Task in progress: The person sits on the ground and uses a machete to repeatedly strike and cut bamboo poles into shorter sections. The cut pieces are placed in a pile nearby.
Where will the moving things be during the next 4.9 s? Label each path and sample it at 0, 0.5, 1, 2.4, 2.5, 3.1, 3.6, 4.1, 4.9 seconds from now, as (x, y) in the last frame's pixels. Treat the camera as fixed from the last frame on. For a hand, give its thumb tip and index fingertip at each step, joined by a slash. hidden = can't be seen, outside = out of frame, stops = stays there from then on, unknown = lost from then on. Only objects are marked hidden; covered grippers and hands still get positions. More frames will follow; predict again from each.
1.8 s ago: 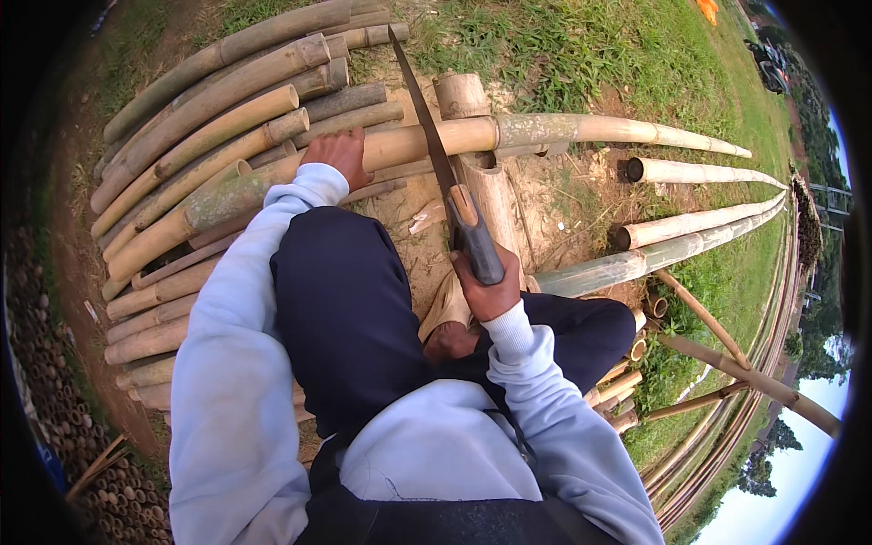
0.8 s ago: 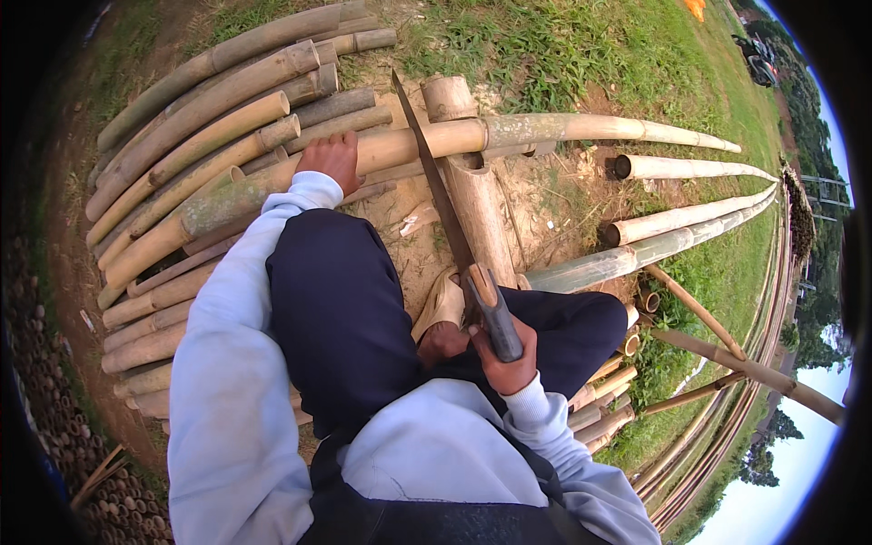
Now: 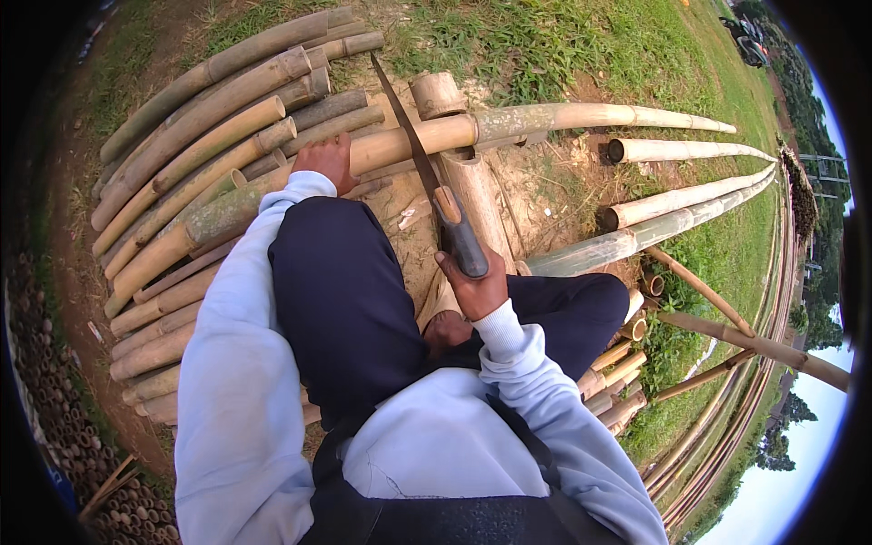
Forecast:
hand saw: (431, 184) (424, 166) (427, 166) (457, 268) (443, 222) (442, 213) (453, 254) (455, 260) (424, 171)
right hand: (443, 263)/(454, 255) (440, 249)/(449, 242) (442, 251)/(448, 247) (484, 373)/(488, 348) (467, 313)/(472, 300) (460, 297)/(464, 286) (475, 350)/(478, 327) (479, 360)/(481, 341) (443, 262)/(452, 260)

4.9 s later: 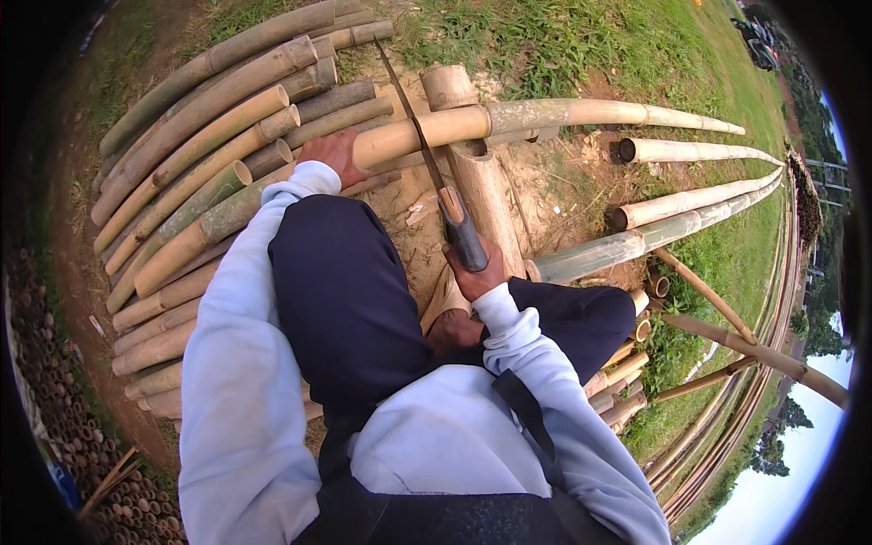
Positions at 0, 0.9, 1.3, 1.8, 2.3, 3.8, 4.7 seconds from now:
hand saw: (432, 166) (435, 190) (453, 176) (509, 144) (569, 163) (669, 162) (666, 156)
long bamboo pole: (586, 112) (581, 107) (584, 105) (584, 105) (584, 105) (644, 116) (370, 182)
short green-and-tan bamboo section: (248, 202) (244, 209) (255, 226) (166, 134) (194, 89) stops
left hand: (360, 172)/(347, 143) (361, 178)/(351, 146) (361, 183)/(347, 173) (260, 79)/(254, 42) (285, 65)/(278, 40) (372, 154)/(361, 113) (303, 243)/(299, 227)
right hand: (450, 260)/(460, 258) (461, 271)/(466, 262) (489, 279)/(497, 283) (529, 263)/(529, 273) (567, 279)/(568, 279) (638, 200)/(638, 204) (650, 194)/(643, 208)

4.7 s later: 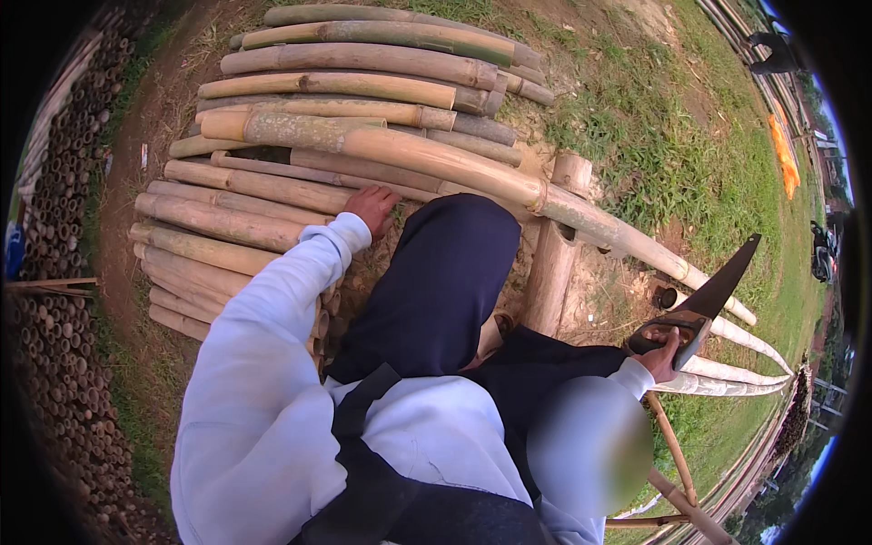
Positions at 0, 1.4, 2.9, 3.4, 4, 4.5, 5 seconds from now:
hand saw: (702, 305) (702, 311) (699, 293) (549, 241) (539, 259) (544, 252) (538, 239)
long bamboo pole: (525, 191) (525, 191) (525, 191) (525, 191) (614, 217) (617, 215) (618, 211)
thin brown bamboo measuring stick: (313, 176) (322, 145) (358, 125) (382, 134) (371, 135) (381, 135) (368, 135)
left hand: (389, 216)/(394, 201) (385, 165)/(419, 134) (469, 165)/(465, 138) (453, 181)/(469, 131) (441, 176)/(444, 146) stops
right hand: (676, 329)/(666, 338) (677, 328)/(672, 327) (653, 332)/(646, 338) (523, 317)/(530, 314) (509, 338)/(517, 330) (510, 326)/(516, 322) (506, 318)/(516, 313)

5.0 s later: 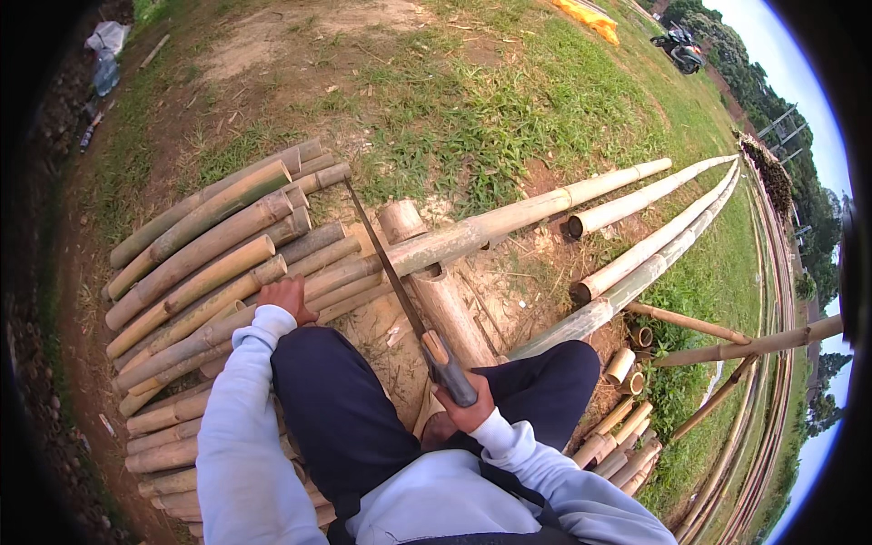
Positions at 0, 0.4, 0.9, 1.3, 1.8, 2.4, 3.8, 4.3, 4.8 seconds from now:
hand saw: (410, 307) (387, 249) (392, 248) (413, 300) (416, 314) (398, 259) (397, 267) (434, 350) (432, 349)
thin brown bamboo measuring stick: (238, 320) (233, 319) (234, 320) (237, 318) (243, 318) (251, 308) (203, 386) stops
left hand: (314, 312)/(298, 285) (318, 307)/(302, 281) (318, 306)/(304, 282) (320, 311)/(303, 284) (315, 308)/(298, 283) (314, 304)/(299, 277) (333, 301)/(311, 260) (331, 307)/(310, 280) (330, 302)/(311, 273)
right hand: (434, 387)/(439, 376) (407, 327)/(416, 328) (411, 325)/(419, 323) (441, 385)/(442, 370) (442, 395)/(444, 385) (411, 339)/(422, 343) (417, 333)/(421, 324) (467, 435)/(468, 414) (463, 433)/(463, 419)

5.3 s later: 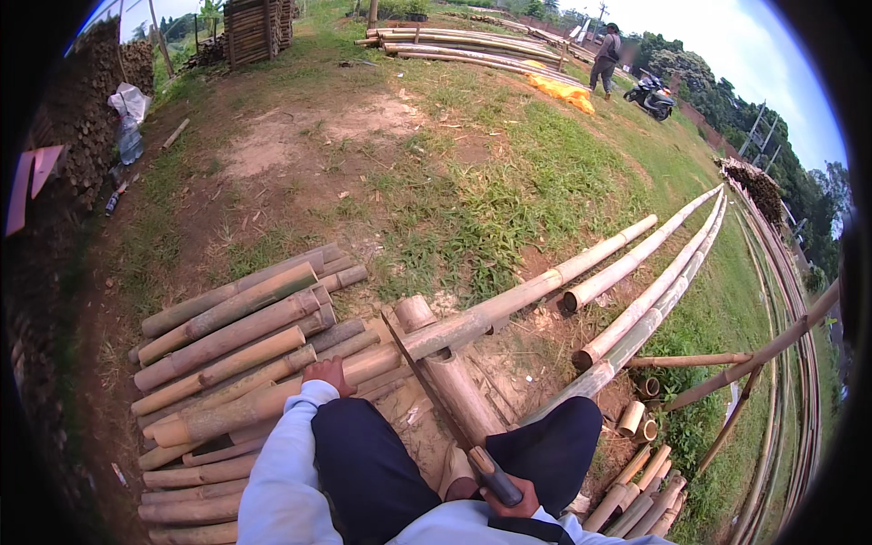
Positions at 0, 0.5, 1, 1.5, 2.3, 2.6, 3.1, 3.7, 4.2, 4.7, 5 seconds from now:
hand saw: (447, 416) (437, 403) (430, 389) (418, 367) (453, 427) (414, 356) (410, 348) (428, 380) (424, 371) (425, 358) (409, 347)
right hand: (475, 486)/(475, 469) (463, 467)/(464, 455) (452, 449)/(454, 439) (446, 429)/(450, 424) (484, 489)/(483, 470) (436, 413)/(440, 409) (432, 405)/(438, 404) (449, 435)/(452, 426) (449, 433)/(452, 426) (435, 408)/(440, 401) (425, 403)/(432, 393)

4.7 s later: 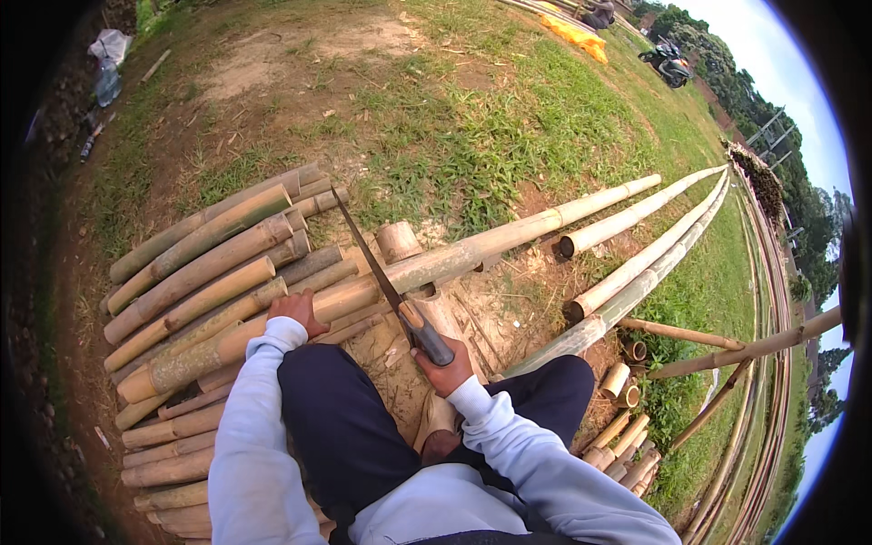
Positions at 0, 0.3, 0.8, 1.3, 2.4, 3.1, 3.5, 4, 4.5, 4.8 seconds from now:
hand saw: (392, 293) (374, 281) (420, 368) (422, 372) (423, 369) (379, 281) (409, 353) (416, 367) (425, 378) (372, 277)
long bamboo pole: (425, 267) (412, 258) (407, 265) (405, 265) (401, 264) (412, 262) (402, 266) (402, 264) (401, 265) (408, 265)
right hand: (403, 353)/(408, 344) (392, 347)/(400, 334) (452, 447)/(454, 430) (458, 451)/(456, 434) (458, 443)/(456, 424) (400, 351)/(410, 351) (437, 424)/(439, 409) (448, 442)/(447, 426) (461, 458)/(458, 434) (392, 344)/(403, 346)

